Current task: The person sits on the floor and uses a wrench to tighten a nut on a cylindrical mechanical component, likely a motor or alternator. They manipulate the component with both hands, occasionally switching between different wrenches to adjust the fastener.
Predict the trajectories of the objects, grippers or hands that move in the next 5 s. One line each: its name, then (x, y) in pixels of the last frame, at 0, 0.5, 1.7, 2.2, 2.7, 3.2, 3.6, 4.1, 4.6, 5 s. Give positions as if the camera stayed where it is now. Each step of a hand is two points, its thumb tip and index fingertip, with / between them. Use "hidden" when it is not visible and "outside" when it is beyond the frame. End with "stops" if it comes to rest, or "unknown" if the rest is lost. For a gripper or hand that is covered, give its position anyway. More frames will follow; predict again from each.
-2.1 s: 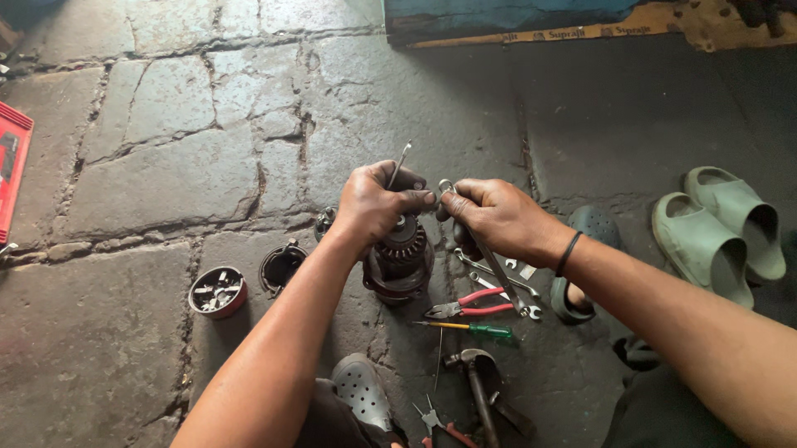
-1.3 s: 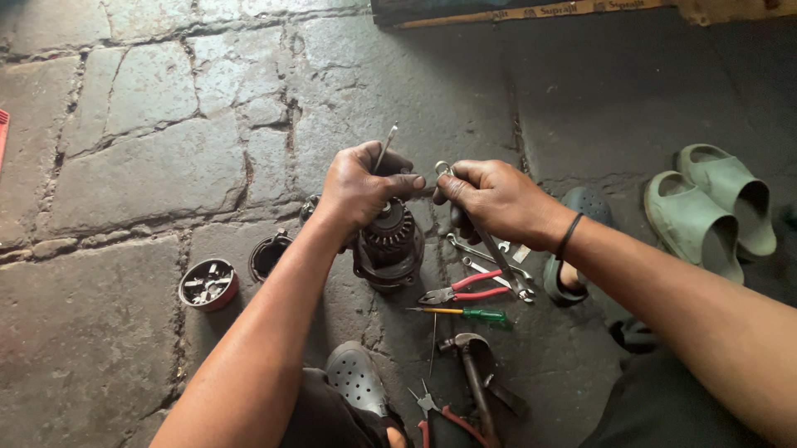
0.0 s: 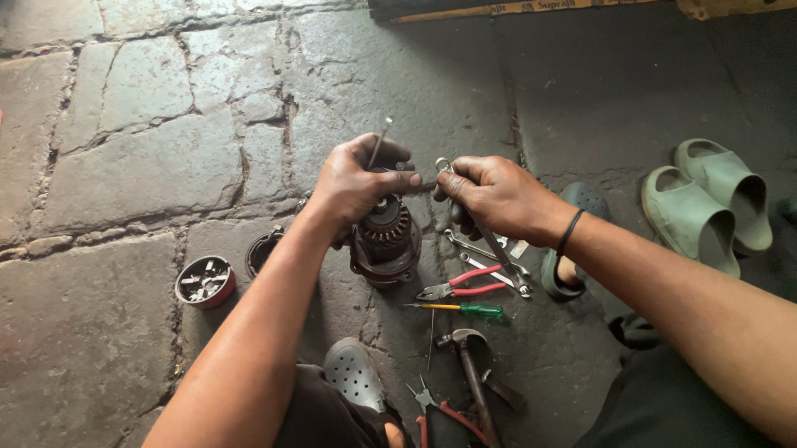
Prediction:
small open-ended steel wrench: (371, 162) (369, 160) (370, 162) (372, 168) (366, 168) (367, 165) (327, 177) (350, 178) (351, 175) (349, 167)
long double-ended ring spanner: (484, 230) (483, 230) (483, 233) (459, 223) (480, 166) (473, 203) (500, 194) (491, 195) (493, 194) (494, 183)
left hand: (416, 179)/(405, 156) (416, 181)/(392, 165) (412, 176)/(402, 164) (401, 177)/(408, 166) (399, 176)/(401, 166) (396, 171)/(401, 157) (354, 164)/(358, 163) (373, 176)/(378, 166) (377, 170)/(380, 158) (382, 165)/(385, 155)
right hand: (440, 178)/(439, 200) (441, 180)/(440, 202) (439, 184)/(442, 207) (416, 167)/(417, 176) (411, 171)/(412, 158) (411, 163)/(414, 178) (448, 136)/(443, 149) (432, 155)/(429, 164) (426, 161)/(428, 166) (427, 162)/(421, 158)

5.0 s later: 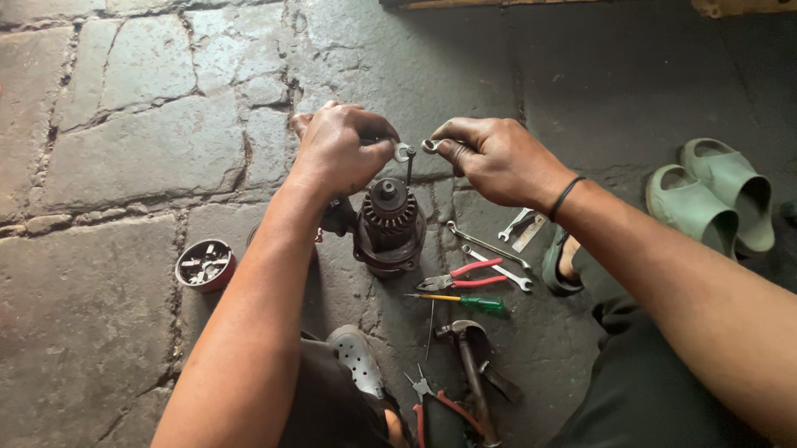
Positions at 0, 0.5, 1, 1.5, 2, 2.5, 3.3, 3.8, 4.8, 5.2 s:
small open-ended steel wrench: (357, 151) (359, 145) (356, 152) (359, 150) (363, 152) (364, 160) (368, 171) (367, 167) (372, 173) (373, 173)
long double-ended ring spanner: (504, 172) (505, 160) (494, 153) (492, 113) (501, 131) (501, 112) (490, 181) (500, 169) (494, 200) (494, 193)
left hand: (391, 150)/(395, 140) (397, 137)/(392, 134) (385, 158)/(389, 144) (390, 152)/(403, 139) (398, 170)/(394, 149) (404, 163)/(392, 149) (412, 172)/(387, 161) (417, 159)/(386, 162) (431, 172)/(402, 164) (428, 168)/(403, 164)
right hand: (438, 147)/(432, 144) (437, 157)/(432, 147) (421, 153)/(421, 140) (426, 146)/(411, 141) (441, 150)/(456, 138) (450, 114)/(455, 112) (438, 162)/(446, 172) (428, 155)/(447, 160) (439, 175)/(443, 171) (439, 165)/(444, 160)

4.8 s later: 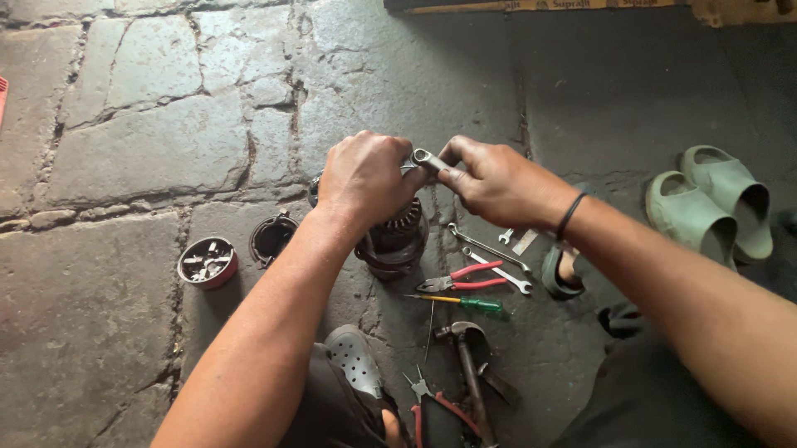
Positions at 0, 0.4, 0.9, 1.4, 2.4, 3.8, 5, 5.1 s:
small open-ended steel wrench: (376, 172) (377, 172) (376, 172) (378, 170) (375, 166) (389, 162) stops
long double-ended ring spanner: (496, 200) (495, 194) (499, 114) (496, 207) (522, 152) (520, 176) (526, 176) (527, 179)
left hand: (434, 172)/(406, 164) (431, 168)/(406, 164) (432, 168)/(404, 166) (432, 167)/(404, 162) (432, 182)/(410, 150) (430, 168)/(408, 147) (445, 169)/(404, 155) (445, 171)/(403, 158)
right hand: (442, 175)/(446, 171) (442, 166)/(447, 160) (466, 137)/(431, 132) (446, 172)/(436, 158) (472, 128)/(463, 115) (464, 164)/(457, 151) stops

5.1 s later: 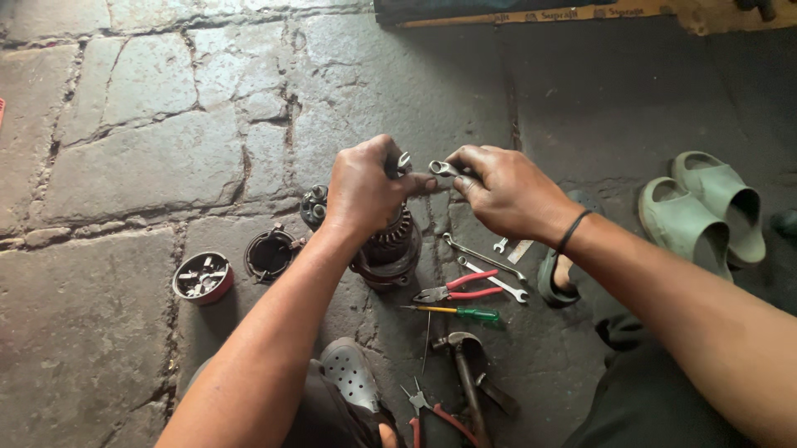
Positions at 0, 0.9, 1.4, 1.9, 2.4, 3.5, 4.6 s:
small open-ended steel wrench: (384, 177) (374, 172) (367, 174) (373, 177) (367, 173) (371, 173) (377, 175)
long double-ended ring spanner: (514, 192) (509, 195) (505, 196) (505, 198) (504, 200) (490, 216) (484, 221)
left hand: (435, 185)/(393, 173) (424, 175)/(400, 171) (415, 182)/(413, 167) (413, 184)/(419, 164) (421, 179)/(408, 167) (418, 176)/(416, 164) (426, 177)/(423, 163)
right hand: (454, 181)/(447, 166) (452, 183)/(448, 169) (451, 183)/(445, 170) (450, 183)/(445, 172) (447, 186)/(442, 172) (444, 186)/(442, 178) (438, 187)/(437, 182)

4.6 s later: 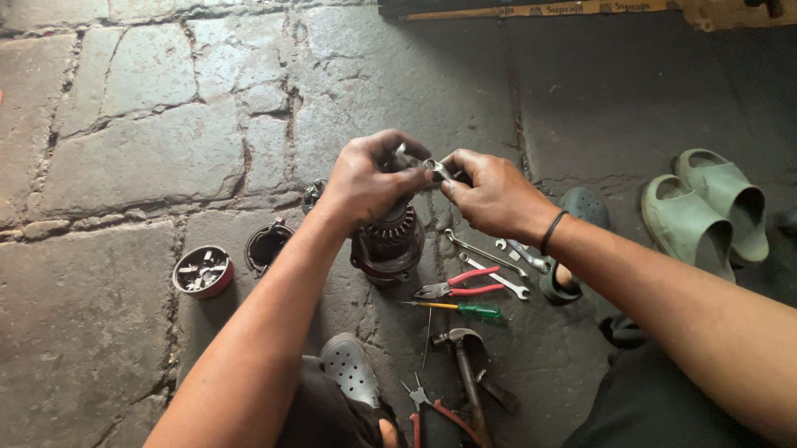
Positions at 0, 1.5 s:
small open-ended steel wrench: (381, 171) (330, 181)
left hand: (431, 173)/(427, 159) (345, 118)/(339, 135)
right hand: (442, 183)/(441, 177) (440, 152)/(432, 170)

